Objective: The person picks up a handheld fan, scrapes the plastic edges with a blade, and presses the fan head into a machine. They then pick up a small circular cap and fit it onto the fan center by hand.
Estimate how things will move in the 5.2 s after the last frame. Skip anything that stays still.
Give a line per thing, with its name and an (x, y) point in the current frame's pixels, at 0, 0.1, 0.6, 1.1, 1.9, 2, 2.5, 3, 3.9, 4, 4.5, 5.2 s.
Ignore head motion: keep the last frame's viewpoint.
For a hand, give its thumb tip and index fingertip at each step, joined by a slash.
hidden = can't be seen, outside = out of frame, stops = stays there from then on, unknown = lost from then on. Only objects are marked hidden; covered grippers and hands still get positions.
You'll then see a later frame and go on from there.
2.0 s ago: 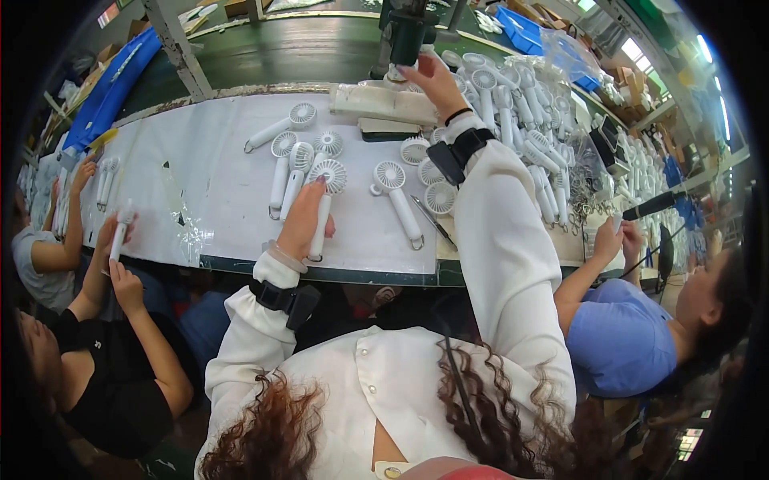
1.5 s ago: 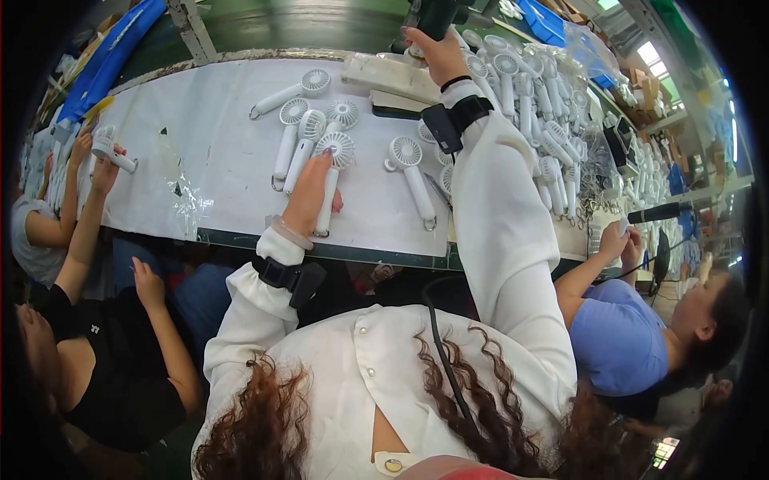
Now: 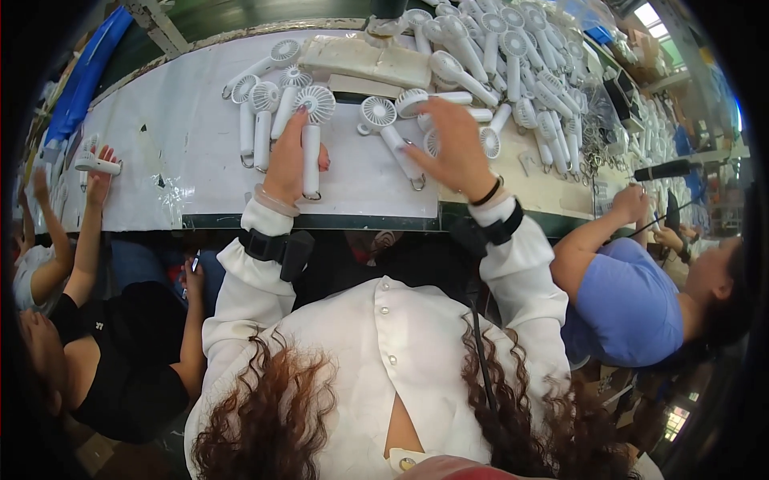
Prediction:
white handheld fan: (312, 138) (319, 142) (336, 144) (316, 146) (307, 153) (317, 148) (307, 110) (296, 100) (341, 101) (342, 101) (351, 103) (355, 89)
white handheld fan: (393, 139) (393, 139) (405, 143) (435, 134) stops
white handheld fan: hidden (476, 165) (472, 169) (473, 163) (474, 146) stops
slim metal blade: hidden hidden hidden hidden (482, 189) (414, 176) (397, 178) stops
left hand: (301, 111)/(320, 130) (309, 113)/(328, 133) (327, 111)/(347, 132) (309, 120)/(331, 122) (298, 125)/(325, 129) (309, 120)/(333, 127) (296, 79)/(315, 88) (284, 72)/(302, 77) (343, 67)/(352, 87) (344, 67)/(354, 88) (352, 70)/(370, 86) (358, 84)/(367, 98)
right hand: (409, 146)/(420, 109) (396, 153)/(409, 115) (417, 160)/(410, 131) (444, 146)/(444, 118) (486, 196)/(489, 192) (442, 197)/(445, 191) (394, 114)/(391, 102) (413, 96)/(411, 71) (408, 94)/(391, 69) (410, 86)/(391, 60) (383, 90)/(364, 70) outside

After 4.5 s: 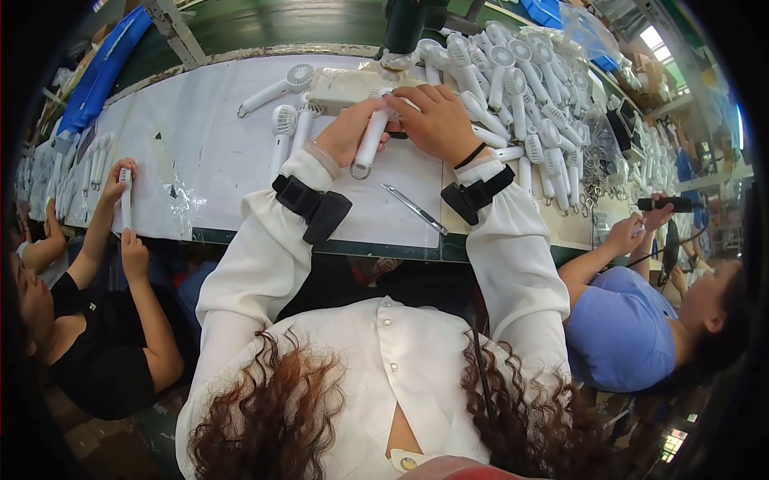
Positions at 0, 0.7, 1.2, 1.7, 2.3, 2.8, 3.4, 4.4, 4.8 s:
white handheld fan: (374, 130) (377, 113) (385, 112) (380, 112) (388, 118) (368, 132) (310, 145) (290, 131) (283, 139)
white handheld fan: (459, 175) (459, 175) (459, 175) (459, 175) (459, 175) (459, 175) (459, 175) (454, 166) (398, 173)
left hand: (376, 96)/(392, 111) (381, 109)/(388, 123) (390, 104)/(394, 126) (382, 106)/(388, 125) (387, 116)/(391, 132) (360, 135)/(375, 144) (307, 159)/(305, 157) (301, 139)/(281, 125) (380, 159)/(391, 156)
right hand: (405, 118)/(388, 99) (477, 19)/(487, 8) unknown

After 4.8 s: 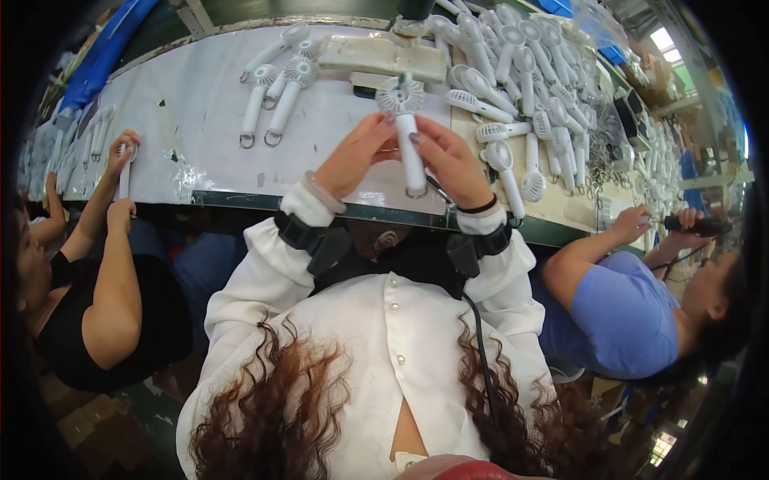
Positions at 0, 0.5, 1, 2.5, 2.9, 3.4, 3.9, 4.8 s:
white handheld fan: (406, 132) (379, 151) (375, 169) (369, 176) stops
small round white cap: (435, 112) (422, 111) (402, 122) (396, 141) (392, 138) stops
left hand: (386, 123)/(397, 121) (383, 128)/(397, 130) (391, 139)/(395, 153) (384, 141)/(396, 167) (375, 143)/(387, 166) stops
right hand: (410, 140)/(398, 119) (422, 117)/(421, 94) (413, 120)/(404, 110) (409, 154)/(396, 135) (419, 147)/(395, 134) (420, 154)/(392, 136) (421, 160)/(390, 137) (417, 150)/(394, 139)

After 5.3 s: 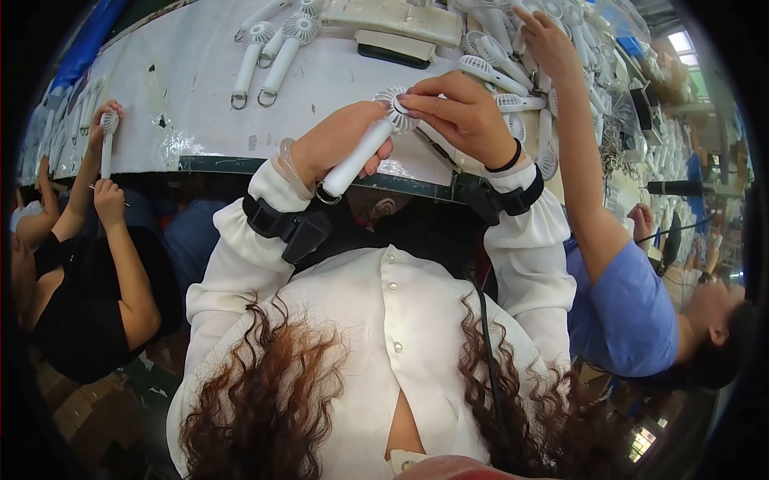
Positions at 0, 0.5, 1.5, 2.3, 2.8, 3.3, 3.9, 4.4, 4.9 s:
white handheld fan: (368, 142) (367, 143) (372, 127) (380, 118) (380, 121) (401, 97) (400, 45) (398, 34) (403, 31)
left hand: (381, 102)/(388, 134) (381, 105)/(388, 135) (386, 102)/(393, 116) (397, 113)/(392, 113) (394, 102)/(396, 112) (394, 108)/(395, 105) (404, 66)/(393, 59) (399, 50)/(388, 49) (403, 45)/(392, 44)
right hand: (419, 114)/(404, 100) (427, 117)/(404, 102) (430, 113)/(404, 95) (410, 97)/(405, 71) (403, 90)/(401, 71) (427, 60)/(429, 47) (422, 30)/(424, 21) (462, 10)/(466, 6) unknown

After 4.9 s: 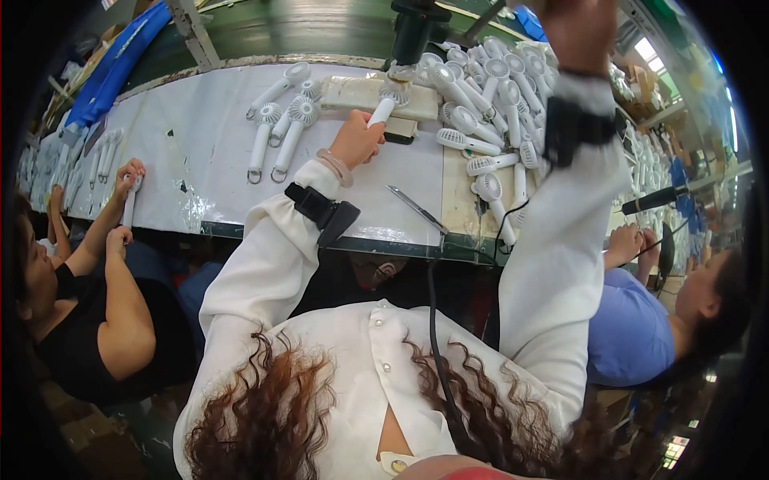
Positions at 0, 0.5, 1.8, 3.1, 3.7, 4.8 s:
white handheld fan: (382, 110) (380, 114) (297, 163) (289, 167) stops
white handheld fan: (467, 143) hidden (461, 142) (431, 144) (341, 155) (328, 163)
white handheld fan: (491, 164) (491, 164) hidden hidden (459, 140) (363, 185)
metal press lever: (487, 18) (458, 85) hidden hidden hidden hidden
left hand: (383, 124)/(374, 122) (382, 125)/(373, 125) (294, 179)/(282, 175) (429, 170)/(423, 156) (343, 167)/(332, 146) (365, 161)/(380, 160)
right hand: outside (410, 158)/(414, 158) (454, 148)/(455, 131) (452, 112)/(430, 112) (457, 155)/(469, 147) (400, 151)/(385, 133)

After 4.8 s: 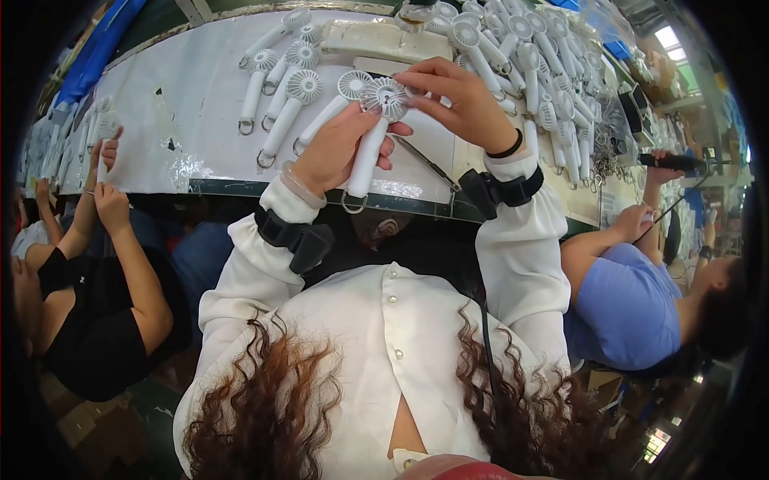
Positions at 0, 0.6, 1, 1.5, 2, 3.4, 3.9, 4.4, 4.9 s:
white handheld fan: (374, 136) (373, 140) (373, 149) stops
left hand: (377, 108)/(393, 109) (383, 113)/(394, 121) (388, 116)/(395, 137) (390, 116)/(393, 138) (387, 120)/(394, 140) (382, 122)/(394, 145) (386, 122)/(394, 142) (389, 130)/(389, 145) (385, 126)/(384, 141)
right hand: (417, 100)/(401, 79) (425, 110)/(415, 96) (419, 115)/(413, 102) (423, 122)/(412, 108) (418, 124)/(407, 113) (424, 124)/(409, 115) (423, 130)/(412, 120) (423, 133)/(413, 125) (418, 133)/(405, 121)

